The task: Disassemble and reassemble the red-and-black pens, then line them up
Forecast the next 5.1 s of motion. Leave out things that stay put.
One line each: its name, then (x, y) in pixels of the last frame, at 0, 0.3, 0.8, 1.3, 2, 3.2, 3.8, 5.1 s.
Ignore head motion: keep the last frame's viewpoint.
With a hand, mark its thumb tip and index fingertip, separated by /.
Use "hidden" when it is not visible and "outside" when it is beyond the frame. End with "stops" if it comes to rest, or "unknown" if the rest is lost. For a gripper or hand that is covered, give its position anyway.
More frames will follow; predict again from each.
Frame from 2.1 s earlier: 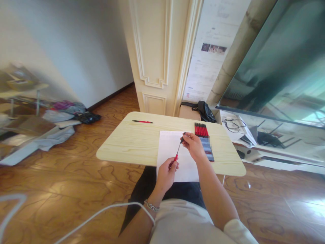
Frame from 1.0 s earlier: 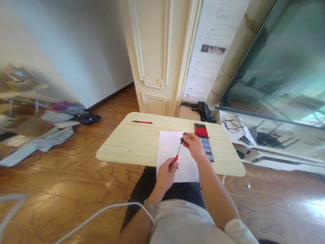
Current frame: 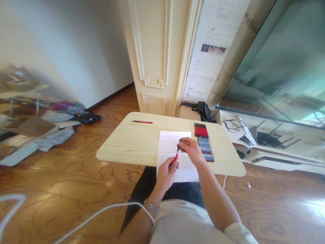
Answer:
red-and-black pen: (176, 157) (176, 158) (177, 160) (176, 159) (177, 161) (178, 160) (177, 161) (195, 147)
right hand: (180, 143)/(180, 141) (180, 147)/(179, 146) (180, 150)/(179, 147) (177, 150)/(180, 155) (181, 147)/(180, 148) (180, 148)/(179, 151) (180, 148)/(180, 152) (207, 136)/(199, 141)

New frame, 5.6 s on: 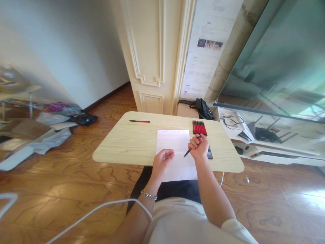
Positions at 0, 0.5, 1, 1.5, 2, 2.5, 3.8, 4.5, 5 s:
red-and-black pen: (193, 146) (197, 135) (189, 132) (187, 135) (187, 135) (189, 136) (190, 144) (187, 153) (210, 131)
left hand: (174, 155)/(173, 152) (175, 144)/(176, 140) (175, 144)/(176, 140) (175, 144)/(176, 140) (175, 144)/(176, 140) (175, 144)/(176, 140) (186, 154)/(186, 149) (186, 150)/(186, 150) (183, 152)/(183, 150)
right hand: (201, 134)/(199, 137) (204, 127)/(198, 131) (185, 130)/(187, 131) (181, 135)/(181, 135) (181, 135)/(181, 136) (187, 130)/(187, 132) (199, 139)/(197, 138) (192, 157)/(189, 155) (211, 133)/(210, 133)

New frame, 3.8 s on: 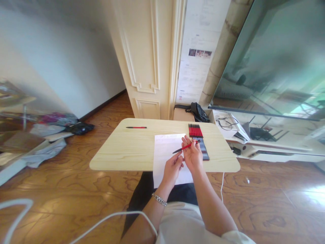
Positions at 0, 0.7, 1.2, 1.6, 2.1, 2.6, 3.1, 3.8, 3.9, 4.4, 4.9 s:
red-and-black pen: (186, 146) (184, 156) (206, 134) (203, 132) stops
red-and-black pen: (137, 127) (137, 127) (137, 127) (137, 127) (137, 127) (136, 128) (148, 137) (168, 154) stops
left hand: (182, 157)/(183, 152) (182, 152)/(182, 152) (179, 155)/(180, 153) (177, 155)/(178, 153) (169, 150)/(169, 147) (139, 130)/(138, 129) unknown
right hand: (194, 141)/(192, 141) (188, 160)/(186, 158) (207, 135)/(206, 135) (203, 133)/(204, 134) (203, 132)/(204, 133) (174, 155)/(171, 151) (172, 154)/(171, 149) (176, 153)/(172, 149) (177, 154)/(173, 149) (176, 153)/(173, 149) (170, 148)/(172, 149)

